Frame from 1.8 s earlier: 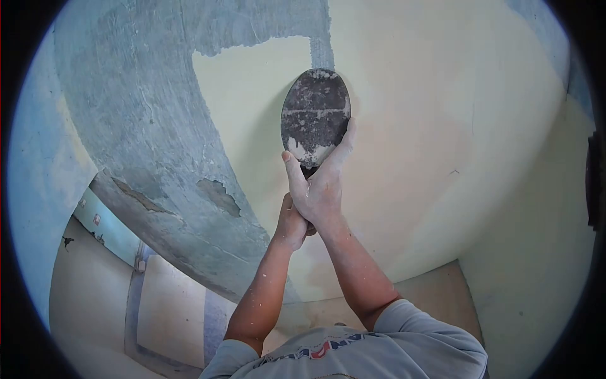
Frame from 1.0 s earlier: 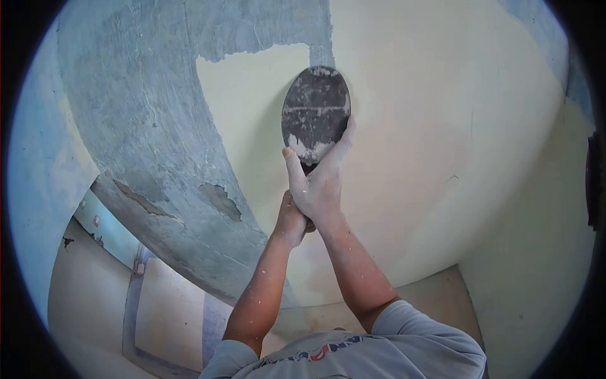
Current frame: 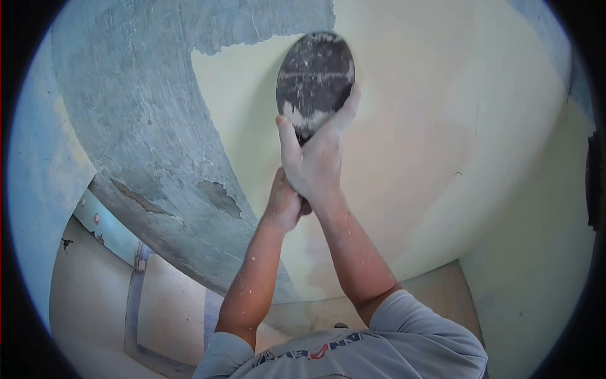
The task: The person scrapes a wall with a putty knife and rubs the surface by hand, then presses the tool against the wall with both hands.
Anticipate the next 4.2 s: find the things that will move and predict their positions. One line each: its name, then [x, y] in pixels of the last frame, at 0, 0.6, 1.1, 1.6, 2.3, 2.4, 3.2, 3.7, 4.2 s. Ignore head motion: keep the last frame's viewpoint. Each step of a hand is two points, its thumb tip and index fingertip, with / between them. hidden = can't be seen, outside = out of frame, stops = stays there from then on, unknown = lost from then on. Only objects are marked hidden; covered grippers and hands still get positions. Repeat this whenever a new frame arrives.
oval metal trowel with handle: [315, 82] [314, 118] [314, 120] [314, 97] [310, 123] [311, 122] [312, 115] [309, 121] [308, 72]
left hand: [303, 159]/[315, 169] [308, 186]/[318, 199] [304, 185]/[316, 194] [304, 169]/[312, 183] [301, 188]/[313, 197] [300, 189]/[312, 197] [303, 186]/[311, 199] [299, 189]/[309, 200] [295, 151]/[307, 165]
right hand: [287, 123]/[361, 90] [289, 158]/[355, 125] [286, 157]/[353, 126] [288, 135]/[359, 103] [283, 161]/[351, 132] [282, 162]/[350, 131] [283, 153]/[354, 121] [280, 161]/[350, 129] [276, 115]/[353, 79]

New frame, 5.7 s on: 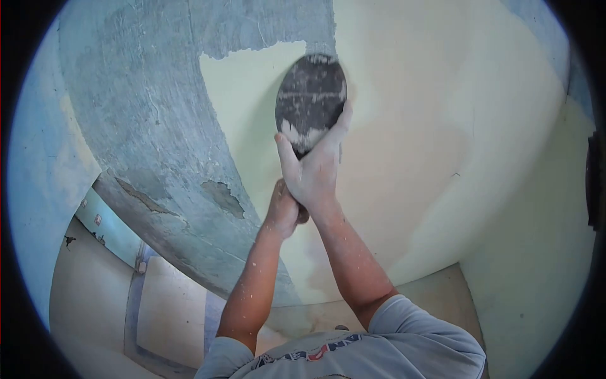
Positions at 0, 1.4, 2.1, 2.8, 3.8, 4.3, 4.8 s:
oval metal trowel with handle: [311, 101] [310, 122] [308, 123] [309, 94] [306, 124] [307, 98] [304, 123]
left hand: [299, 171]/[309, 186] [303, 188]/[310, 202] [299, 190]/[308, 203] [301, 165]/[311, 179] [296, 189]/[306, 203] [296, 169]/[305, 187] [296, 190]/[305, 204]
right hand: [282, 137]/[350, 103] [283, 156]/[350, 122] [279, 160]/[347, 127] [282, 132]/[350, 97] [277, 158]/[343, 125] [278, 135]/[347, 101] [276, 159]/[343, 125]

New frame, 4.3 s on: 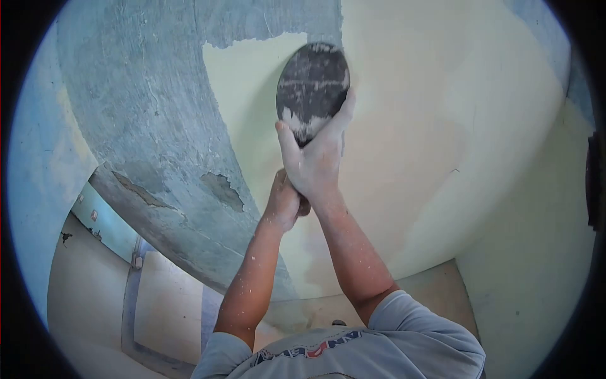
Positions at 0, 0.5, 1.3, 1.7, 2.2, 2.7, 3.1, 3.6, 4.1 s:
oval metal trowel with handle: [312, 90] [309, 115] [308, 75] [307, 110] [306, 116] [307, 68] [305, 115] [304, 119] [303, 112]
left hand: [299, 162]/[308, 180] [299, 183]/[307, 197] [295, 150]/[306, 168] [295, 176]/[305, 193] [295, 182]/[305, 181] [291, 146]/[303, 161] [298, 184]/[305, 197] [295, 186]/[303, 202] [295, 177]/[306, 194]
right hand: [283, 126]/[354, 94] [280, 150]/[349, 118] [276, 112]/[348, 80] [279, 147]/[347, 113] [279, 153]/[348, 118] [272, 107]/[348, 73] [280, 151]/[348, 117] [279, 155]/[350, 121] [274, 147]/[343, 112]

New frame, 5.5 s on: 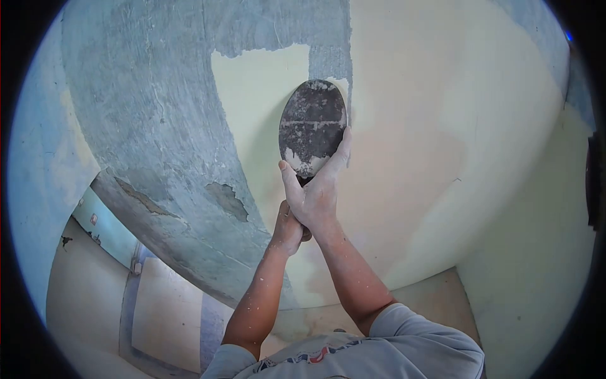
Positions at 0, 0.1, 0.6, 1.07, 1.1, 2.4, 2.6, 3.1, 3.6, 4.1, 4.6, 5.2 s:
oval metal trowel with handle: [312, 129] [312, 128] [313, 85] [311, 127] [311, 127] [307, 124] [307, 132] [308, 131] [308, 82] [307, 130] [305, 131] [306, 82]
left hand: [303, 191]/[314, 204] [302, 190]/[314, 203] [299, 160]/[311, 179] [302, 194]/[311, 207] [302, 194]/[310, 208] [297, 190]/[306, 207] [298, 196]/[307, 213] [297, 196]/[308, 213] [295, 156]/[310, 175] [299, 196]/[310, 210] [294, 198]/[305, 212] [288, 158]/[302, 176]
right hand: [285, 166]/[349, 133] [285, 166]/[349, 133] [282, 124]/[353, 90] [283, 164]/[349, 130] [284, 165]/[349, 130] [285, 161]/[353, 124] [282, 169]/[347, 129] [281, 171]/[345, 130] [283, 123]/[356, 82] [282, 169]/[344, 129] [277, 169]/[343, 131] [278, 123]/[354, 84]

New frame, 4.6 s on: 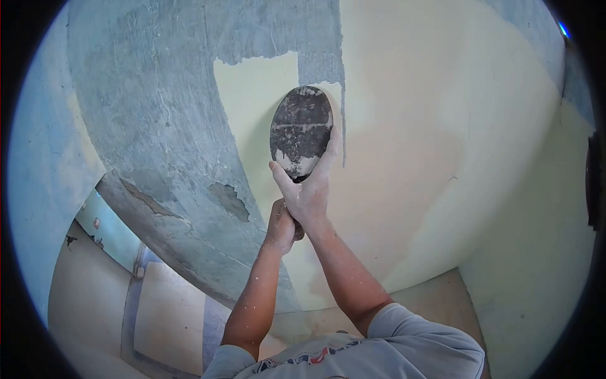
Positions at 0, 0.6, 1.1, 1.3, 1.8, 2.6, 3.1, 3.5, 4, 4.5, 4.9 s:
oval metal trowel with handle: [301, 132] [300, 86] [299, 132] [299, 131] [299, 128] [297, 130] [295, 131] [296, 93] [296, 130] [296, 130] [294, 98]
left hand: [292, 195]/[303, 209] [286, 157]/[299, 174] [290, 194]/[299, 209] [290, 194]/[299, 209] [290, 189]/[299, 206] [291, 197]/[297, 210] [289, 196]/[297, 210] [285, 161]/[295, 182] [292, 197]/[300, 209] [289, 196]/[297, 210] [284, 167]/[295, 183]
right hand: [275, 167]/[336, 131] [275, 124]/[343, 87] [273, 167]/[334, 131] [273, 167]/[334, 131] [273, 161]/[335, 125] [270, 166]/[330, 128] [269, 166]/[332, 128] [268, 130]/[336, 92] [272, 165]/[332, 126] [270, 165]/[331, 127] [266, 135]/[333, 97]

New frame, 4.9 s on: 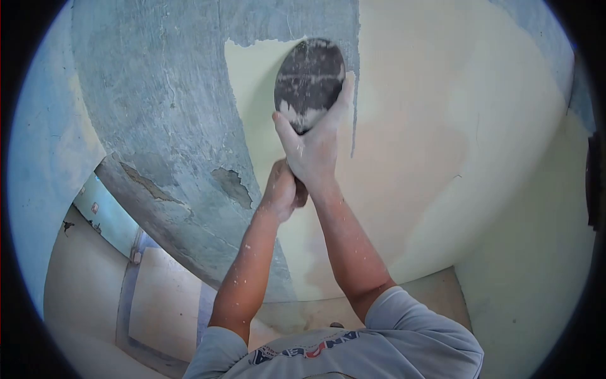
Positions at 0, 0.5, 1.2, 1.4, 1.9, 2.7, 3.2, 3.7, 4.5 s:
oval metal trowel with handle: [309, 84] [311, 114] [318, 105] [318, 90] [326, 105] [336, 103] [340, 103] [347, 106] [396, 146]
left hand: [293, 154]/[304, 172] [303, 177]/[313, 194] [305, 165]/[319, 184] [305, 162]/[319, 178] [316, 167]/[327, 183] [327, 166]/[338, 181] [329, 164]/[343, 181] [336, 167]/[348, 186] [361, 191]/[354, 197]

